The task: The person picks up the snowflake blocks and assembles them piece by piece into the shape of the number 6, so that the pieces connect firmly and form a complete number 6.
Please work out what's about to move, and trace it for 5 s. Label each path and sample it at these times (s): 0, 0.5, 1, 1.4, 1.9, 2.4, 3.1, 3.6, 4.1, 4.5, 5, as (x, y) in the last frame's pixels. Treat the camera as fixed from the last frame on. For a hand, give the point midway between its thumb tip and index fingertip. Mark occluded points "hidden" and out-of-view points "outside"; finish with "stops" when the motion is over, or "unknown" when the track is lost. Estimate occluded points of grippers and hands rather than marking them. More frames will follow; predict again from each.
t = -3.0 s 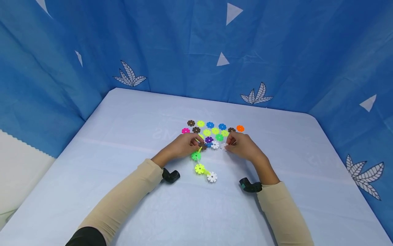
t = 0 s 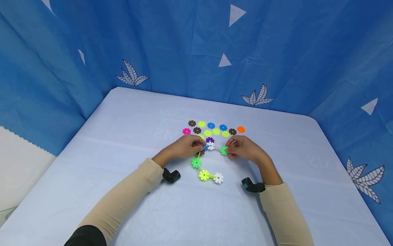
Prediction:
multicolored snowflake block chain: (201, 153) (201, 153) (200, 154) (200, 155) (200, 155) (201, 155) (201, 156) (199, 156) (199, 159) (198, 160) (197, 161)
white snowflake block: (217, 149) (217, 148) (215, 147) (214, 147) (214, 146) (215, 146) (214, 146) (212, 146) (209, 146) (207, 146) (205, 147)
green snowflake block: (224, 150) (223, 149) (221, 148) (219, 148) (221, 148) (220, 147) (220, 145) (218, 145) (215, 144) (212, 144) (210, 145)
neon yellow snowflake block: (226, 134) (226, 134) (226, 134) (226, 134) (226, 134) (227, 142) (225, 149) (224, 148) (222, 146) (219, 145) (216, 147)
right hand: (227, 149) (225, 148) (223, 147) (221, 147) (228, 137) (229, 144) (229, 152) (228, 149) (224, 148) (221, 147) (218, 150)

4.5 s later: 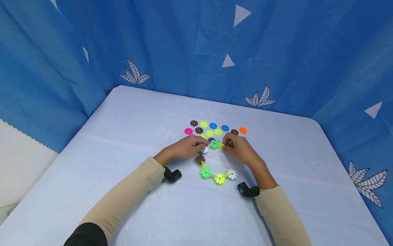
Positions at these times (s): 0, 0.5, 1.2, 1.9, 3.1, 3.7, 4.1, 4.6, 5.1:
purple snowflake block: (212, 139) (212, 139) (212, 139) (214, 141) (222, 147) stops
right hand: (223, 147) (221, 150) (218, 150) (219, 146) (225, 147) (224, 148) (223, 149) (223, 149) (237, 137)

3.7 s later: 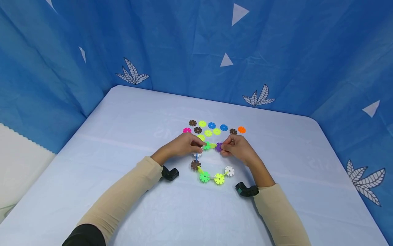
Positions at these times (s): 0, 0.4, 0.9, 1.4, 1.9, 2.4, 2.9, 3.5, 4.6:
multicolored snowflake block chain: (195, 165) (195, 165) (196, 166) (196, 165) (196, 165) (196, 166) (196, 166) (197, 169) (200, 178)
green snowflake block: (207, 146) (207, 146) (207, 147) (207, 148) (207, 147) (207, 148) (208, 147) (207, 148) (201, 154)
brown snowflake block: (233, 131) (233, 131) (233, 131) (233, 131) (233, 131) (233, 145) (227, 151) (225, 149) (218, 150)
right hand: (222, 147) (222, 148) (222, 149) (235, 136) (236, 135) (236, 146) (232, 153) (228, 152) (221, 153)

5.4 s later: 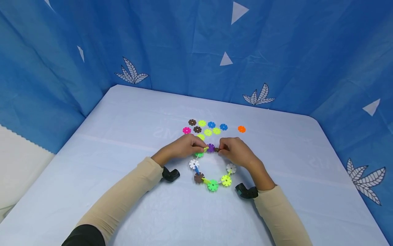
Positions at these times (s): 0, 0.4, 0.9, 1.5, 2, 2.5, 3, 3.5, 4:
orange snowflake block: (241, 129) (241, 129) (241, 129) (241, 129) (241, 129) (238, 133) (236, 141) (223, 151) (220, 151)
right hand: (219, 154) (218, 155) (218, 154) (219, 153) (238, 135) (242, 134) (237, 143) (227, 150) (224, 150)

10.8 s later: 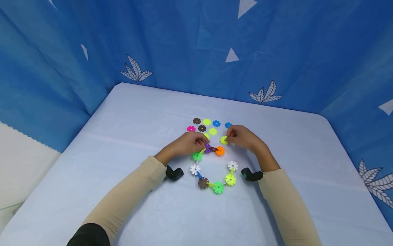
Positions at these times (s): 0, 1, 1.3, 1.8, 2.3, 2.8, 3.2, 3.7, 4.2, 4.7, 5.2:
multicolored snowflake block chain: (203, 183) (209, 187) (209, 190) (210, 190) (210, 191) (210, 191) (214, 187) (219, 184) (220, 184) (220, 185) (218, 181)
white snowflake block: (197, 163) (199, 168) (197, 171) (195, 173) (195, 174) (195, 174) (197, 174) (200, 176) (201, 175) (200, 177) (199, 172)
green snowflake block: (197, 156) (198, 161) (195, 164) (193, 166) (193, 166) (192, 166) (194, 167) (196, 169) (196, 168) (196, 170) (195, 166)
neon yellow snowflake block: (203, 151) (201, 156) (199, 157) (196, 159) (196, 160) (196, 160) (196, 160) (198, 160) (198, 161) (198, 161) (196, 159)
purple snowflake block: (208, 148) (206, 150) (203, 154) (199, 155) (199, 155) (199, 155) (199, 155) (199, 156) (199, 156) (198, 157) (197, 153)
brown snowflake block: (214, 150) (211, 149) (208, 151) (206, 152) (204, 152) (205, 152) (205, 152) hidden hidden hidden hidden
orange snowflake block: (220, 151) (217, 149) (215, 149) (212, 149) (211, 150) (211, 150) (211, 150) (210, 148) (210, 149) (209, 149) (207, 146)
neon yellow snowflake block: (224, 140) (225, 151) (221, 151) (218, 151) (217, 152) (219, 152) (219, 152) (217, 149) (216, 149) stops
right hand: (227, 140) (227, 155) (223, 155) (219, 156) (218, 156) (228, 160) (228, 154) (225, 150) (224, 150) (223, 151) (222, 146)

